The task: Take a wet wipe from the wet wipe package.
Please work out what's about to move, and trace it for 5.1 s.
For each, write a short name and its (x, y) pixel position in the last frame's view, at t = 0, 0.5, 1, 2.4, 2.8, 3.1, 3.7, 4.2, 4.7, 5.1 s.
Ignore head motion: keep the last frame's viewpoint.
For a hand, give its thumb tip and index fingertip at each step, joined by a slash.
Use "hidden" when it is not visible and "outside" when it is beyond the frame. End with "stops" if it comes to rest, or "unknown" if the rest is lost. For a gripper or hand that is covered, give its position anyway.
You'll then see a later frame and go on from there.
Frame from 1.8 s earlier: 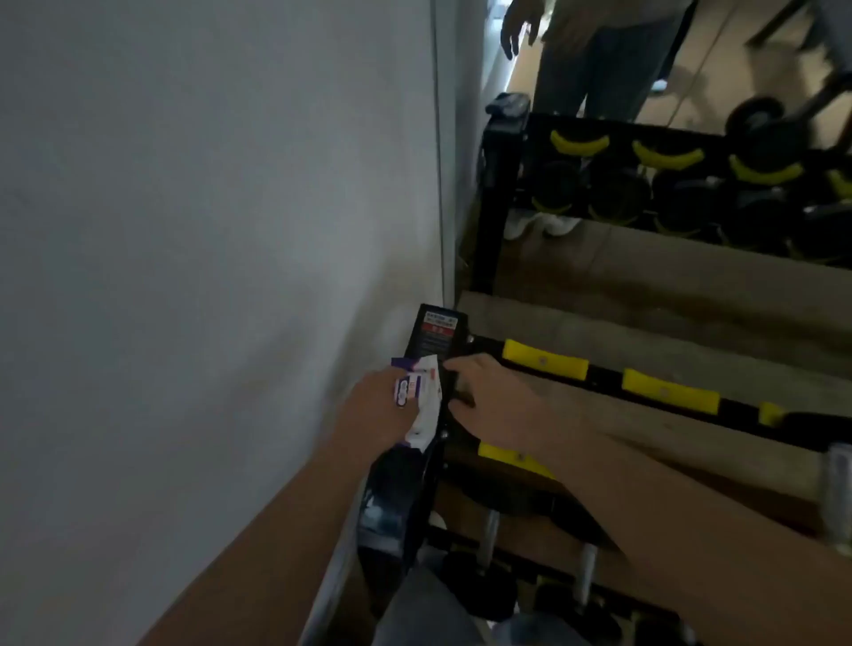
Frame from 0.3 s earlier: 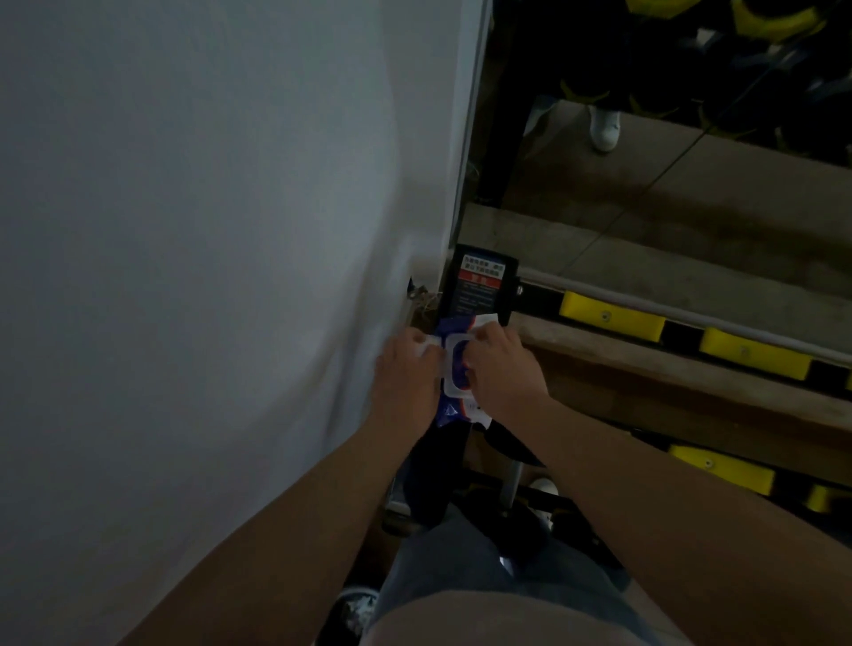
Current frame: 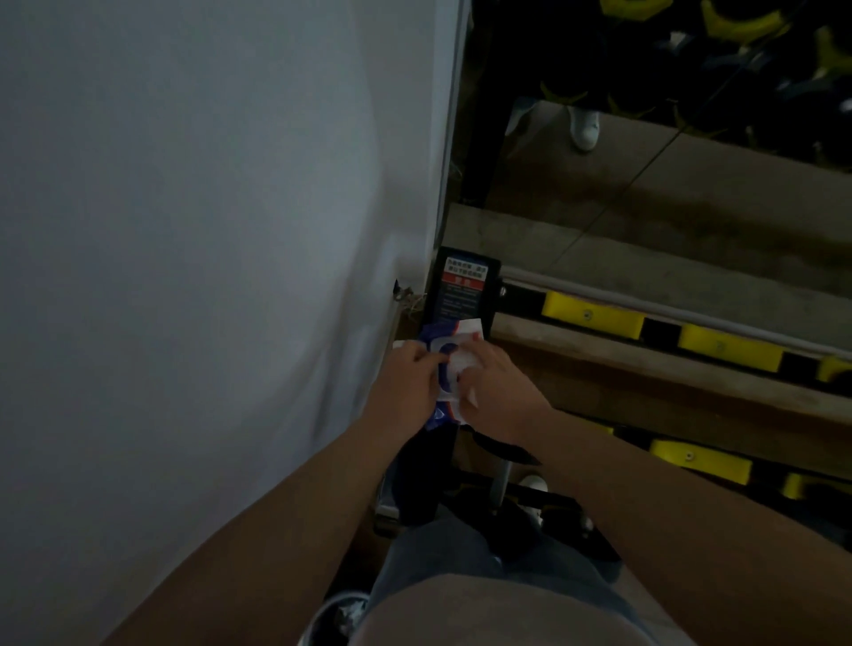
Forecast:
white wet wipe: hidden hidden hidden (408, 342) (429, 338) (426, 342) (420, 341) (392, 348) (438, 350) (446, 356)
small white wet wipe piece: hidden hidden hidden hidden hidden (469, 324) hidden hidden (491, 339) (499, 337)
left hand: (435, 373)/(441, 353) (450, 365)/(450, 366) (449, 375)/(447, 370) (376, 303)/(385, 311) (402, 331)/(418, 339) (425, 343)/(434, 355) (424, 346)/(432, 344) (401, 352)/(389, 335) (459, 346)/(453, 347) (461, 360)/(451, 359)
right hand: (458, 396)/(456, 381) (470, 409)/(451, 403) (476, 414)/(455, 406) (458, 363)/(459, 344) (460, 339)/(454, 344) (471, 321)/(475, 341) (466, 372)/(455, 364) (467, 387)/(452, 345) (474, 339)/(486, 347) (469, 366)/(492, 368)

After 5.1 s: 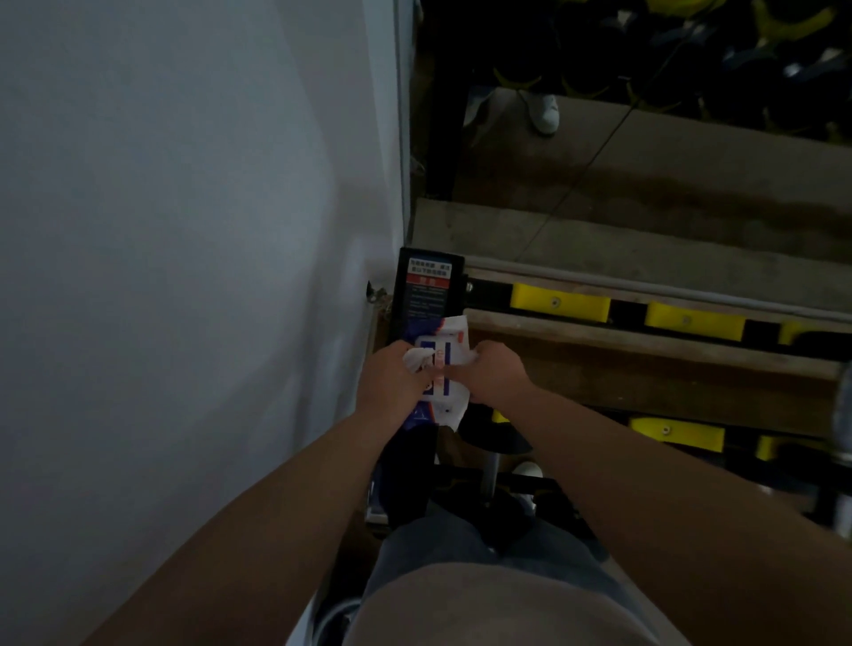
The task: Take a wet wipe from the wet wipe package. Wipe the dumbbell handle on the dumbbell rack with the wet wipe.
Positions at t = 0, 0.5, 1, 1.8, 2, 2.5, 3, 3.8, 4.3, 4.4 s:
blue and white wet wipe package: (438, 372) (419, 352) (408, 367) stops
white wet wipe: (417, 358) (420, 349) (524, 362) (764, 449) (789, 454) (820, 434) (831, 461) (817, 446) (830, 453) (823, 453)
small white wet wipe piece: (468, 334) (477, 331) (566, 360) (730, 405) (773, 416) outside outside outside outside outside
left hand: (432, 361)/(422, 361) (406, 327)/(422, 320) (526, 349)/(535, 346) (774, 443)/(756, 425) (775, 439)/(781, 428) (850, 428)/(822, 428) (841, 431)/(840, 423) (826, 396)/(824, 407) (843, 407)/(848, 415) (840, 414)/(839, 416)
right hand: (442, 366)/(465, 365) (469, 330)/(471, 341) (565, 361)/(562, 366) (795, 438)/(785, 441) (824, 438)/(815, 443) outside outside outside outside outside

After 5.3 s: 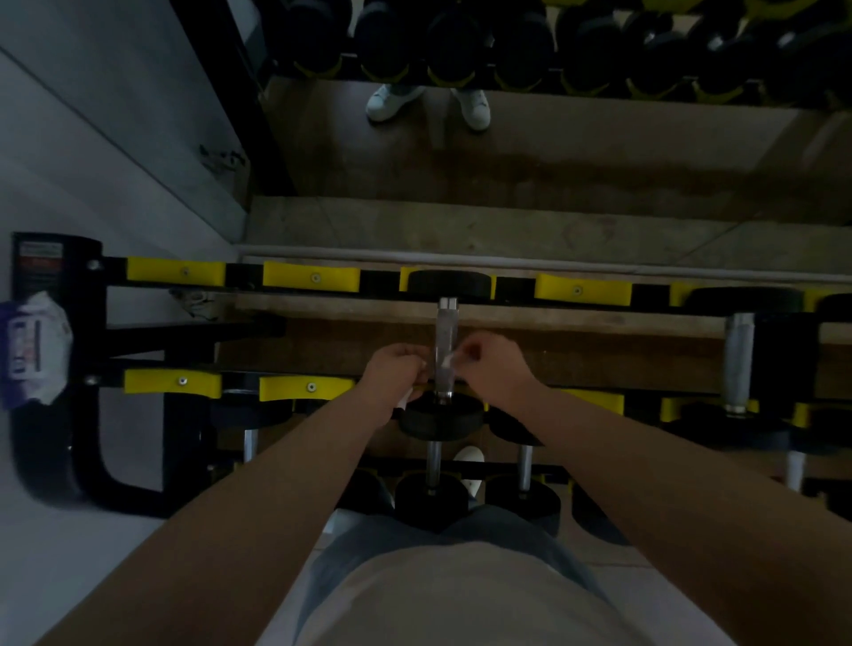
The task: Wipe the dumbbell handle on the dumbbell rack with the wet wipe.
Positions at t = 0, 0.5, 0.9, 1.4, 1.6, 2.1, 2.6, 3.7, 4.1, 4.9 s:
white wet wipe: (405, 396) (406, 385) (408, 384) (403, 389) (401, 394) (414, 360) (427, 327) (425, 313) (428, 317) (434, 326)
small white wet wipe piece: (449, 360) (459, 384) (459, 349) (452, 327) (435, 394) (434, 396) hidden hidden hidden hidden
left hand: (421, 366)/(433, 356) (420, 345)/(428, 346) (421, 349)/(431, 351) (424, 338)/(428, 345) (419, 354)/(430, 351) (406, 357)/(422, 352) (424, 317)/(426, 318) (430, 315)/(440, 317) (432, 354)/(442, 357) (440, 325)/(432, 333)
right hand: (453, 355)/(456, 356) (464, 389)/(464, 389) (463, 363)/(455, 365) (456, 326)/(457, 323) (444, 389)/(441, 394) (435, 384)/(432, 391) (470, 330)/(457, 322) (481, 364)/(471, 361) stops

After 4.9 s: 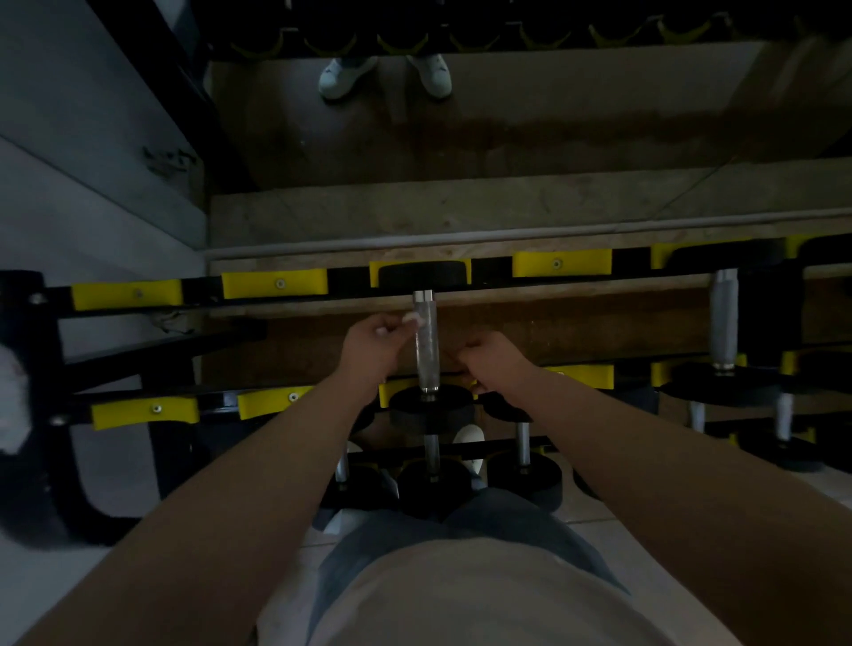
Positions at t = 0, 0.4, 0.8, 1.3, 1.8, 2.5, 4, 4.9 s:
white wet wipe: (410, 321) (423, 337) (433, 382) (395, 335) (405, 346) (412, 355) (456, 381) (670, 385)
small white wet wipe piece: hidden hidden hidden (438, 321) (442, 322) (435, 332) hidden (732, 356)
left hand: (417, 319)/(409, 328) (431, 336)/(418, 338) (438, 388)/(426, 382) (418, 335)/(412, 321) (414, 344)/(411, 331) (420, 351)/(417, 339) (461, 365)/(467, 354) (694, 351)/(686, 347)
right hand: (463, 353)/(454, 355) (457, 359)/(449, 364) (455, 345)/(444, 345) (436, 314)/(439, 307) (444, 316)/(444, 311) (431, 329)/(434, 328) (487, 381)/(482, 366) (737, 354)/(721, 337)

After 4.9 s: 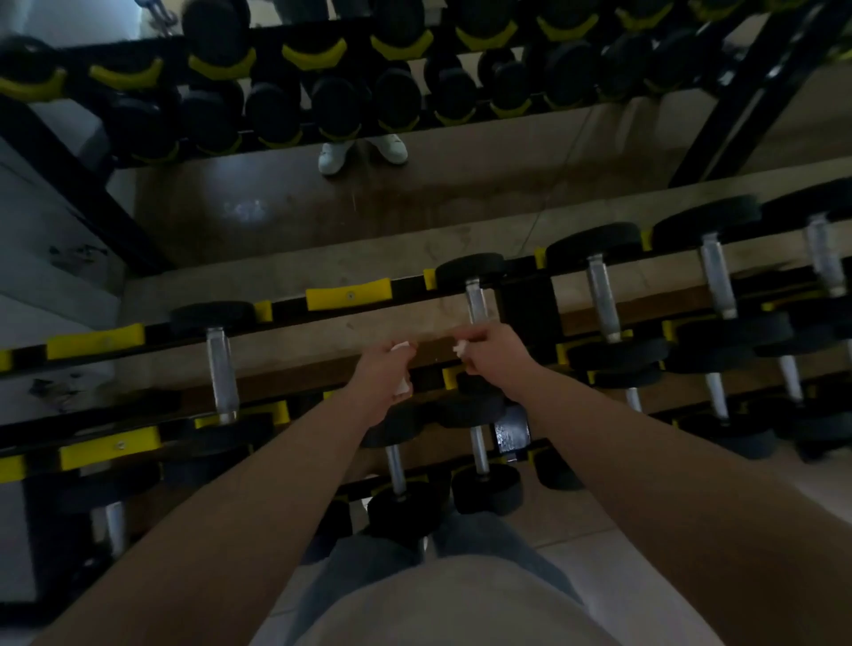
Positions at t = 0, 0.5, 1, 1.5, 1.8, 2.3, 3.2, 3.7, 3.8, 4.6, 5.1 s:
white wet wipe: (402, 377) (415, 370) (462, 362) (465, 361) (473, 338) (468, 344) (464, 348) (464, 347) (462, 341) (472, 327) (460, 301)
small white wet wipe piece: (461, 348) (482, 325) (483, 353) hidden hidden hidden (493, 335) (490, 315) (489, 311) hidden hidden
left hand: (412, 345)/(414, 344) (423, 343)/(428, 337) (460, 331)/(465, 327) (467, 343)/(464, 324) (481, 341)/(471, 323) (471, 342)/(470, 328) (465, 343)/(467, 328) (466, 346)/(469, 328) (464, 345)/(471, 327) (495, 313)/(484, 313) (477, 294)/(472, 294)
right hand: (461, 345)/(452, 334) (487, 320)/(487, 309) (490, 352)/(484, 357) (497, 338)/(491, 343) (495, 295)/(486, 293) (490, 285)/(483, 292) (499, 332)/(493, 335) (505, 351)/(495, 349) (493, 314)/(486, 310) (489, 321)/(490, 317) (498, 321)/(490, 316)

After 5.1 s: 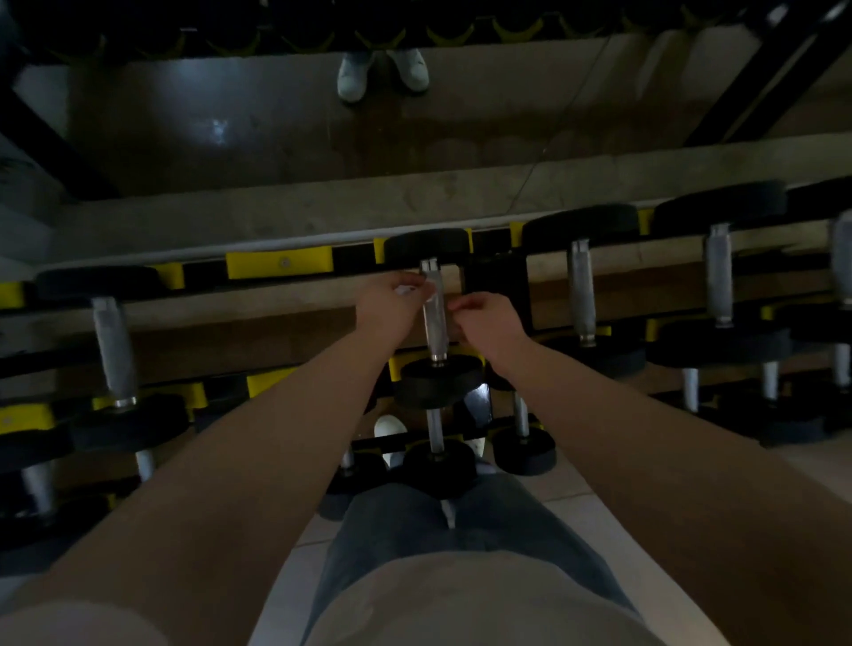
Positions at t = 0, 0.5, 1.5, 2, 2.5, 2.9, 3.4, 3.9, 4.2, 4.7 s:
white wet wipe: (407, 288) (425, 280) hidden hidden hidden (413, 336) (436, 345) (420, 315) (396, 312) (402, 348)
left hand: (429, 281)/(424, 279) (428, 276)/(426, 274) (413, 289)/(420, 292) (418, 299)/(424, 299) (416, 292)/(419, 294) (424, 338)/(425, 349) (443, 343)/(446, 346) (439, 307)/(440, 305) (411, 303)/(414, 304) (418, 312)/(420, 312)
right hand: (452, 315)/(444, 308) (462, 311)/(452, 307) (462, 316)/(455, 316) (458, 312)/(450, 314) (458, 307)/(450, 309) (454, 310)/(446, 309) (457, 312)/(448, 309) (443, 321)/(444, 309) (450, 295)/(449, 286) (446, 323)/(443, 332)

